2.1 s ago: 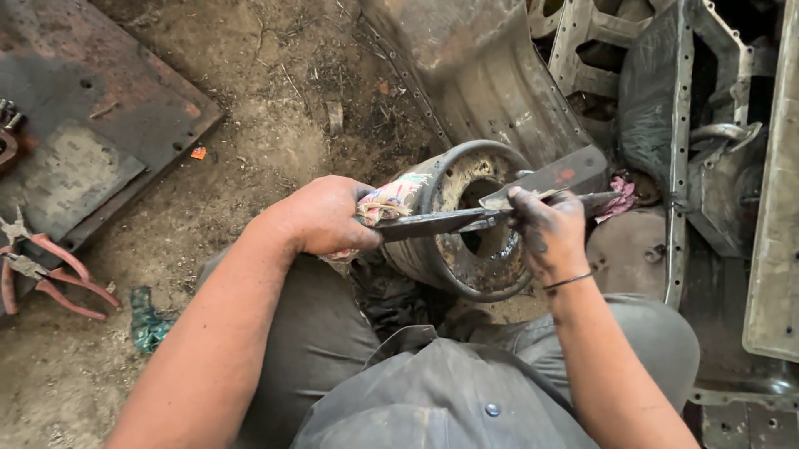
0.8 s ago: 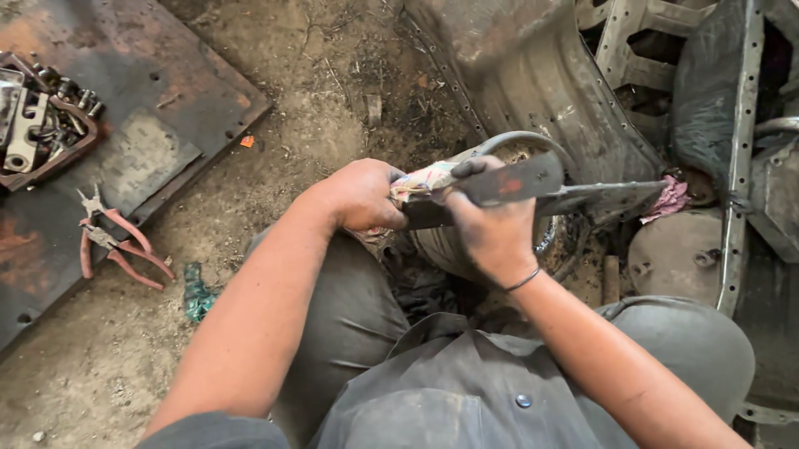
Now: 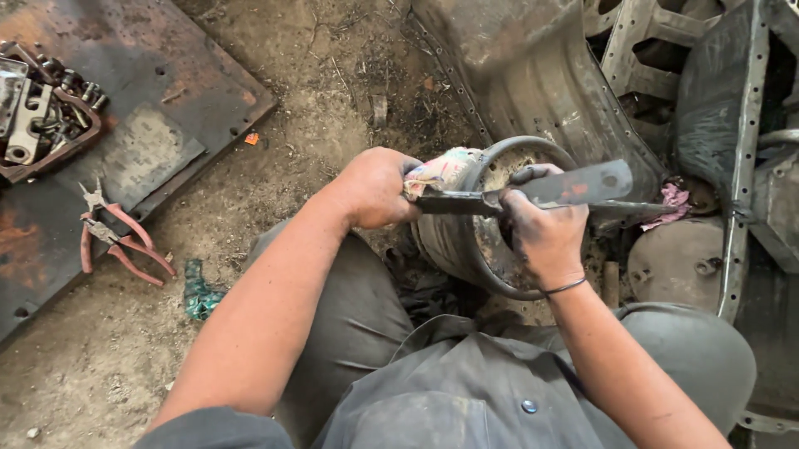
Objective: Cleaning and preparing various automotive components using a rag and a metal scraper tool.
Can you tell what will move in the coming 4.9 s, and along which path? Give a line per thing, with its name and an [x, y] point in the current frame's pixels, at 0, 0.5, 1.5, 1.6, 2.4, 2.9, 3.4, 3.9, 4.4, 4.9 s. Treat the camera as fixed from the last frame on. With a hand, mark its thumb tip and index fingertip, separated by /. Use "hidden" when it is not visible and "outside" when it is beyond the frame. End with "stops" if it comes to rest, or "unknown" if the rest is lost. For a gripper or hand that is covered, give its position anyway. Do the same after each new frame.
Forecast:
long metal cover plate with square opening: [531, 208] [538, 208] [534, 209] [535, 207] [533, 205] [514, 196] [526, 204] [518, 199] [515, 195] [535, 206]
flat metal scraper: [562, 188] [514, 183] [481, 188] [477, 192] [562, 197] [568, 194] [573, 205] [553, 186] [530, 191] [578, 226]
multicolored patterned rag: [433, 173] [424, 168] [422, 174] [419, 173] [420, 170] [395, 191] [392, 176] [409, 157] [410, 160] [453, 168]
left hand: [418, 215]/[424, 187] [412, 216]/[415, 192] [409, 219]/[415, 197] [408, 218]/[412, 200] [409, 213]/[414, 193] [416, 197]/[411, 191] [412, 199]/[386, 193] [423, 193]/[399, 170] [413, 197]/[400, 176] [440, 217]/[430, 166]
right hand: [509, 204]/[501, 197] [460, 193]/[467, 184] [439, 187]/[445, 180] [429, 188]/[436, 181] [504, 194]/[509, 188] [517, 186]/[525, 179] [531, 197]/[540, 192] [511, 192]/[518, 184] [506, 208]/[506, 198] [542, 243]/[544, 236]

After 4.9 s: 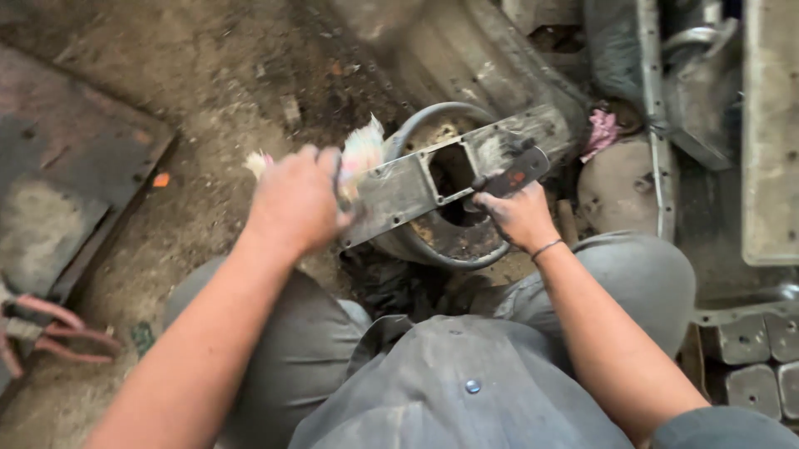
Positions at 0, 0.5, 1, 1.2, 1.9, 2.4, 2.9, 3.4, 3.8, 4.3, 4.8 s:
long metal cover plate with square opening: [457, 171] [472, 154] [453, 154] [447, 152] [437, 156] [423, 152] [428, 157] [443, 145] [433, 150] [436, 150] [438, 144]
flat metal scraper: [512, 176] [577, 162] [577, 154] [556, 146] [511, 137] [490, 134] [486, 132] [382, 163] [447, 123] [446, 120] [383, 153]
multicolored patterned rag: [355, 160] [365, 174] [347, 192] [335, 187] [327, 185] [290, 244] [343, 188] [339, 191] [345, 184] [347, 183] [331, 191]
left hand: [358, 215]/[330, 165] [359, 229]/[351, 199] [337, 231]/[345, 197] [331, 226]/[338, 187] [320, 227]/[326, 189] [320, 233]/[329, 205] stops
right hand: [481, 204]/[482, 196] [533, 164]/[537, 161] [534, 153]/[541, 139] [512, 147]/[518, 131] [460, 143]/[462, 126] [436, 155]/[432, 142] [437, 154]/[435, 145] [353, 187]/[350, 175] [409, 152]/[411, 144] [405, 156]/[405, 151] [335, 196]/[329, 188]

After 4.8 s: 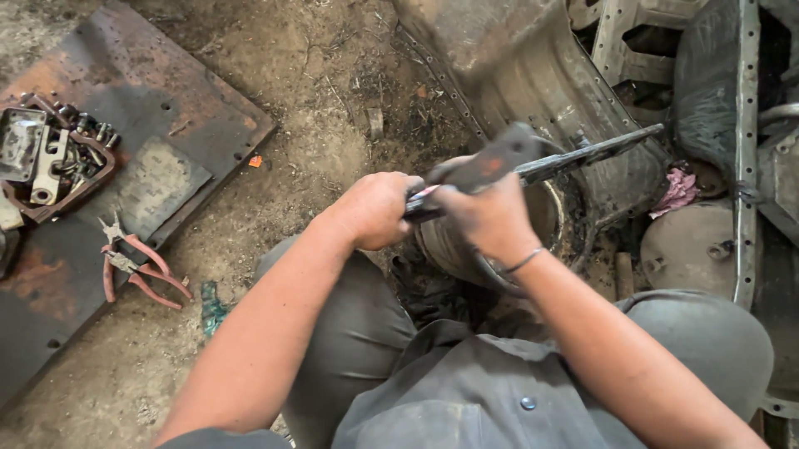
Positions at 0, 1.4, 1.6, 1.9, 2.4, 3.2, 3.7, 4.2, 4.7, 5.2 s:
long metal cover plate with square opening: [531, 168] [482, 189] [507, 177] [482, 199] [491, 203] [474, 205] [364, 190] [508, 202] [459, 203] [485, 204]
flat metal scraper: [489, 165] hidden [565, 155] [599, 170] [661, 189] [603, 191] [611, 187] [618, 184] [624, 181] [626, 182]
multicolored patterned rag: [422, 192] [431, 197] [439, 190] [403, 188] [386, 190] [384, 188] [370, 174] [355, 173] [616, 181] [512, 171]
left hand: [409, 224]/[414, 203] [411, 237]/[418, 212] [407, 233]/[418, 201] [372, 218]/[390, 183] [372, 209]/[380, 194] [368, 215]/[380, 191] [352, 196]/[353, 176] [348, 221]/[334, 178] [622, 188]/[608, 168] [539, 196]/[529, 195]

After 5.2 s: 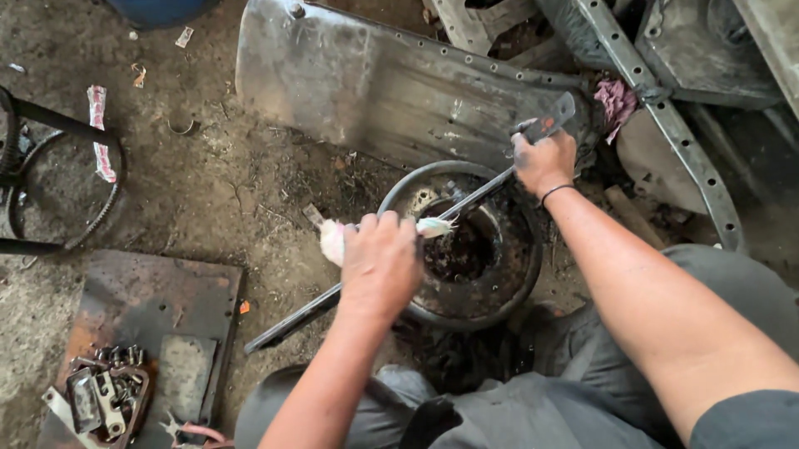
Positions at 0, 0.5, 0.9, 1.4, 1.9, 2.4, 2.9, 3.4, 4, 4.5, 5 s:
long metal cover plate with square opening: [418, 237] [418, 230] [394, 255] [416, 237] [405, 242] [406, 244] [422, 236] [394, 222] [405, 239] [390, 256] [383, 260]
flat metal scraper: [544, 123] [551, 117] [548, 119] [554, 127] [552, 122] [574, 133] [590, 133] [569, 133] [546, 142] [529, 149] [521, 147]
multicolored patterned rag: [368, 234] [310, 274] [391, 225] [271, 312] [248, 310] [258, 311] [299, 310] [189, 281] [340, 255] [374, 229] [406, 228]
left hand: [411, 239]/[405, 242] [360, 267]/[352, 272] [437, 226]/[435, 228] [275, 322]/[270, 312] [234, 312]/[253, 311] [226, 300]/[235, 279] [263, 294]/[277, 301] [101, 270]/[142, 250] [290, 216]/[317, 205] [323, 183]/[345, 173] [357, 187]/[368, 186]
right hand: [516, 136]/[520, 131] [521, 130]/[528, 129] [517, 134]/[527, 134] [524, 140]/[535, 139] [526, 139]/[542, 135] [537, 142]/[544, 143] [539, 134]/[541, 130] [534, 151]/[560, 137] [513, 146]/[515, 142] [496, 151]/[500, 145] [490, 150]/[492, 146]

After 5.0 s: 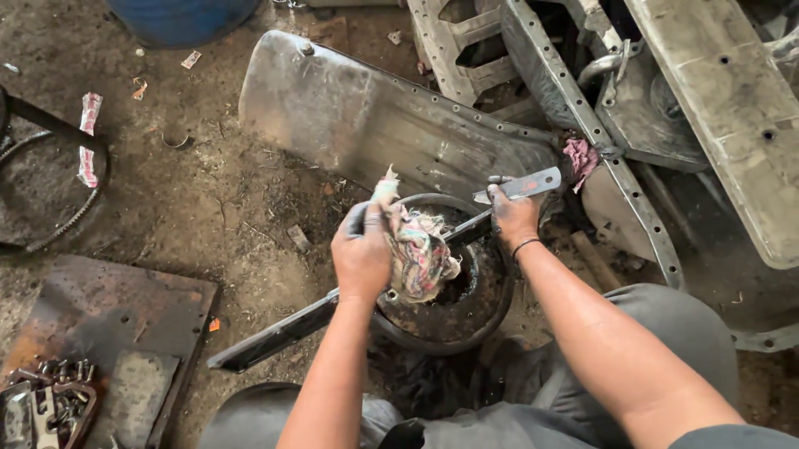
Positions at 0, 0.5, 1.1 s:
long metal cover plate with square opening: [381, 281] [347, 287] [352, 275]
flat metal scraper: [522, 187] [474, 192] [529, 147]
left hand: [377, 206]/[386, 206] [395, 201]/[395, 199] [409, 206]/[400, 215]
right hand: [492, 187]/[495, 183] [442, 204]/[440, 197] [499, 155]/[491, 149]

